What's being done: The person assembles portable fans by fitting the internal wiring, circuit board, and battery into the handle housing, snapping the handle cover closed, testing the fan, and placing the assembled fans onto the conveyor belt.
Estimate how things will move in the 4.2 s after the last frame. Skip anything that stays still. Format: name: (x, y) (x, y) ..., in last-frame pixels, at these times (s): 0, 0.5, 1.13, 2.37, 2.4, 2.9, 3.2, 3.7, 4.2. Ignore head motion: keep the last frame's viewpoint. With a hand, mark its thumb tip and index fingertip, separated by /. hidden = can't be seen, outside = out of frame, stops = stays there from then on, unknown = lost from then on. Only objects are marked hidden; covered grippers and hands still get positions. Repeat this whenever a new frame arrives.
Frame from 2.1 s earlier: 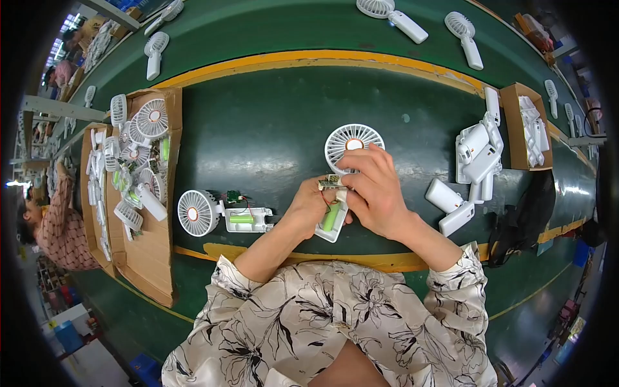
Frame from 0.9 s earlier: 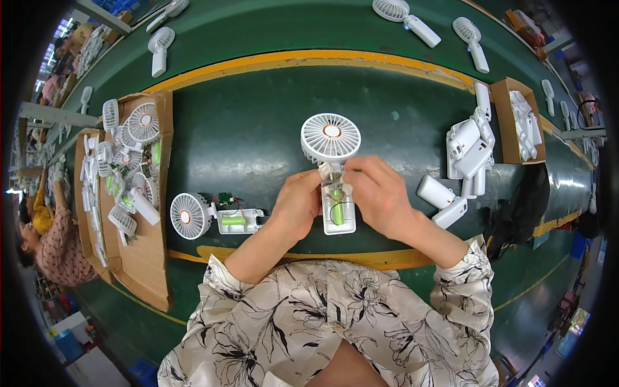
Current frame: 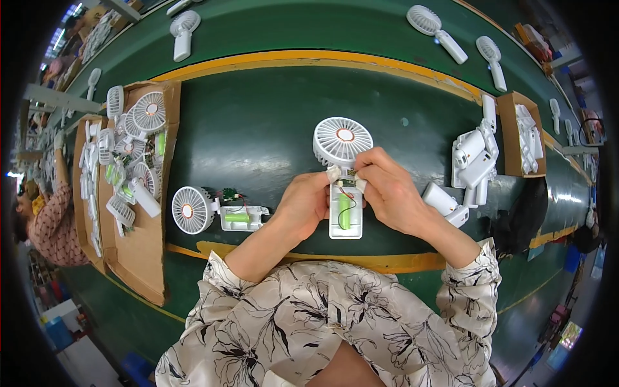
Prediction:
white handheld fan: (344, 174) (344, 175) (348, 178) (334, 180) (333, 178) (342, 175) (334, 174) (321, 170) (327, 177)
white plastic handle cover: hidden hidden hidden hidden hidden (487, 134) (416, 143) (382, 174) (382, 174)
white plastic handle cover: hidden hidden hidden hidden hidden hidden (415, 191) (407, 208) (407, 208)
left hand: (332, 168)/(350, 174) (337, 175)/(348, 181) (345, 192)/(351, 191) (335, 192)/(342, 189) (335, 191)/(342, 189) (341, 185)/(349, 183) (334, 188)/(344, 183) (321, 184)/(330, 176) (327, 190)/(333, 183)
right hand: (370, 183)/(361, 177) (366, 198)/(362, 187) (361, 210)/(360, 198) (493, 146)/(490, 129) (491, 147)/(488, 128) (492, 143)/(492, 127) (431, 159)/(427, 136) (370, 208)/(371, 164) (366, 215)/(353, 190)

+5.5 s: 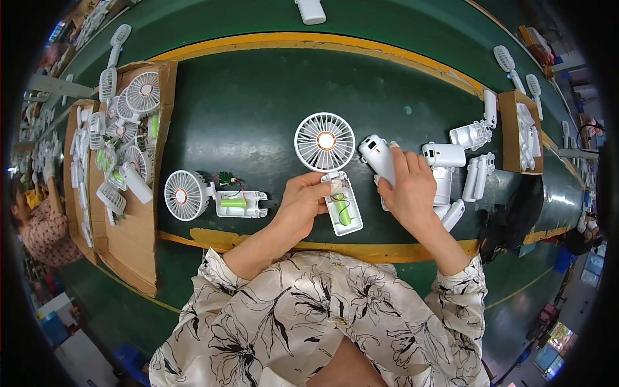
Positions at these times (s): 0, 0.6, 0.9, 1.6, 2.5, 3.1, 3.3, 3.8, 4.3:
white handheld fan: (332, 172) (329, 171) (330, 172) (336, 173) (338, 162) (327, 155) (342, 152) (344, 144) outside
white plastic handle cover: (379, 161) (340, 207) (340, 204) (354, 202) (352, 196) (341, 189) (350, 186) (352, 179) hidden
left hand: (335, 183)/(342, 179) (323, 168)/(340, 175) (323, 167)/(342, 174) (352, 176)/(356, 176) (349, 169)/(357, 160) (331, 173)/(339, 159) (346, 177)/(348, 152) (346, 165)/(349, 148) (333, 183)/(336, 166)
right hand: (387, 181)/(396, 149) (345, 234)/(356, 196) (344, 223)/(356, 189) (350, 212)/(361, 181) (349, 191)/(344, 176) (329, 190)/(328, 176) (339, 190)/(340, 177) (342, 185)/(340, 175) (324, 22)/(345, 4)

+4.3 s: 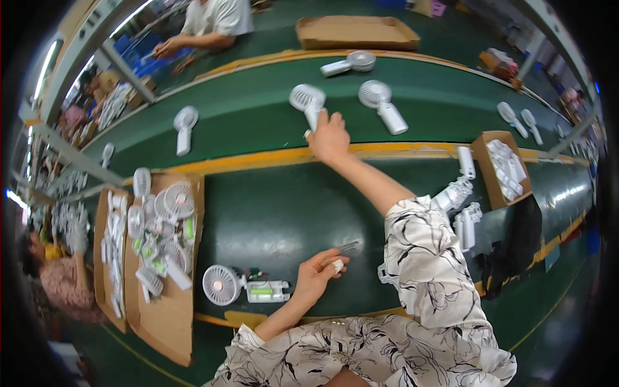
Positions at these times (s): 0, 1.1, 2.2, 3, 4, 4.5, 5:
white handheld fan: (310, 107) (398, 140) stops
white handheld fan: (242, 287) (281, 244) (344, 233) (350, 255) (338, 254) (335, 246) (342, 249)
left hand: (337, 264)/(339, 250) (275, 230)/(273, 209) (331, 283)/(340, 270) (345, 274)/(354, 261) (336, 256)/(341, 254) (328, 249)/(341, 247) (335, 251)/(347, 250)
right hand: (311, 133)/(324, 113) (292, 231)/(296, 195) (357, 225)/(366, 188) (362, 243)/(359, 208) (342, 263)/(342, 258) (353, 273)/(350, 269) (356, 270)/(354, 266)

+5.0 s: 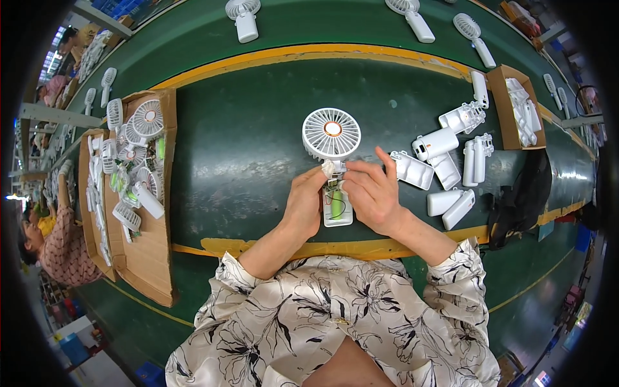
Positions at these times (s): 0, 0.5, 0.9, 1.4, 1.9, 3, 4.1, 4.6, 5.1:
white handheld fan: (334, 164) (336, 162) (335, 164) (335, 164) (335, 166) (337, 171) (314, 153) (320, 156) (337, 179)
left hand: (326, 166)/(340, 166) (324, 156)/(343, 158) (323, 159)/(342, 158) (325, 160)/(342, 163) (340, 177)/(346, 178) (337, 181)/(345, 179) (322, 168)/(328, 156) (320, 173)/(328, 161) (330, 195)/(340, 186)
right hand: (350, 190)/(348, 185) (365, 169)/(359, 163) (364, 171)/(355, 163) (362, 173)/(353, 166) (358, 189)/(352, 176) (357, 186)/(352, 182) (337, 189)/(358, 142) (353, 190)/(355, 154) (356, 225)/(338, 217)

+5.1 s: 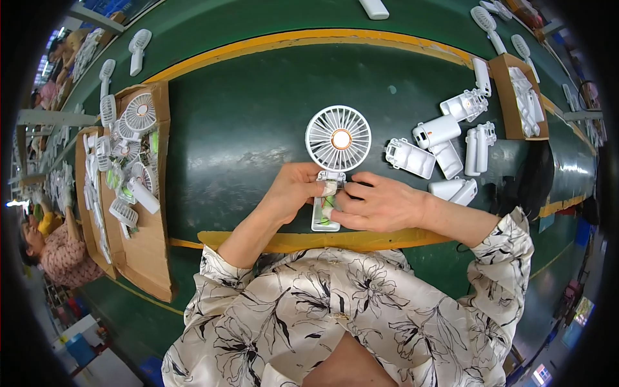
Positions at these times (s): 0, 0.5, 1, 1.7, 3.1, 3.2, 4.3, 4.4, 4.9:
white handheld fan: (334, 169) (318, 158) (322, 164) (323, 164) (322, 159) (322, 158) (313, 154) stops
white plastic handle cover: (410, 158) (401, 156) (384, 164) (389, 168) (329, 187) (329, 187) (332, 189) (333, 188) (330, 182)
left hand: (327, 186)/(337, 176) (321, 172)/(332, 165) (324, 177)/(333, 169) (324, 175)/(335, 168) (305, 152)/(331, 158) (308, 153)/(332, 159) (320, 165)/(328, 153) (320, 164)/(328, 154) (320, 155)/(327, 155)
right hand: (354, 216)/(335, 209) (410, 183)/(404, 156) (396, 175)/(399, 145) (393, 185)/(403, 156) (334, 205)/(346, 170) (333, 205)/(345, 170) (331, 190)/(335, 185) (330, 189)/(336, 186) (330, 217)/(351, 178)

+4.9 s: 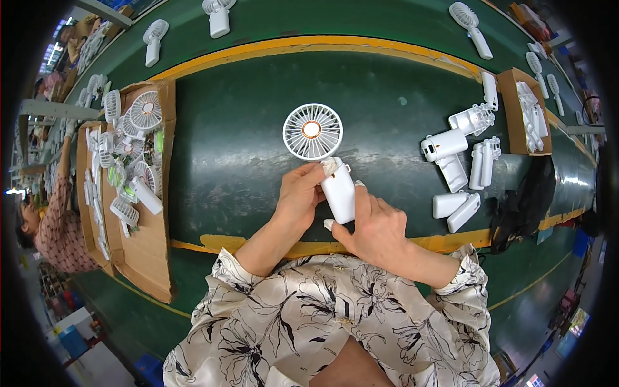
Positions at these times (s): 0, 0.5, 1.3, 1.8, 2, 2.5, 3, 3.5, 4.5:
white handheld fan: (323, 160) (326, 160) (328, 166) (318, 167) (311, 170) (296, 181) (317, 150) (332, 145) (348, 104)
white plastic handle cover: (339, 192) (343, 194) (346, 202) (348, 198) (346, 202) (343, 213) (348, 184) (351, 182) (372, 139)
left hand: (330, 163)/(337, 163) (332, 167)/(339, 164) (336, 178)/(344, 167) (341, 194)/(351, 167) (343, 204)/(348, 172) (337, 216)/(344, 188) (345, 179)/(353, 158) (345, 160)/(354, 150) (343, 166)/(350, 139)
right hand: (337, 225)/(360, 188) (338, 209)/(349, 197) (335, 205)/(337, 196) (336, 209)/(343, 178) (335, 213)/(343, 178) (327, 223)/(346, 198) (338, 196)/(349, 180) (339, 188)/(342, 181) (370, 152)/(382, 134)

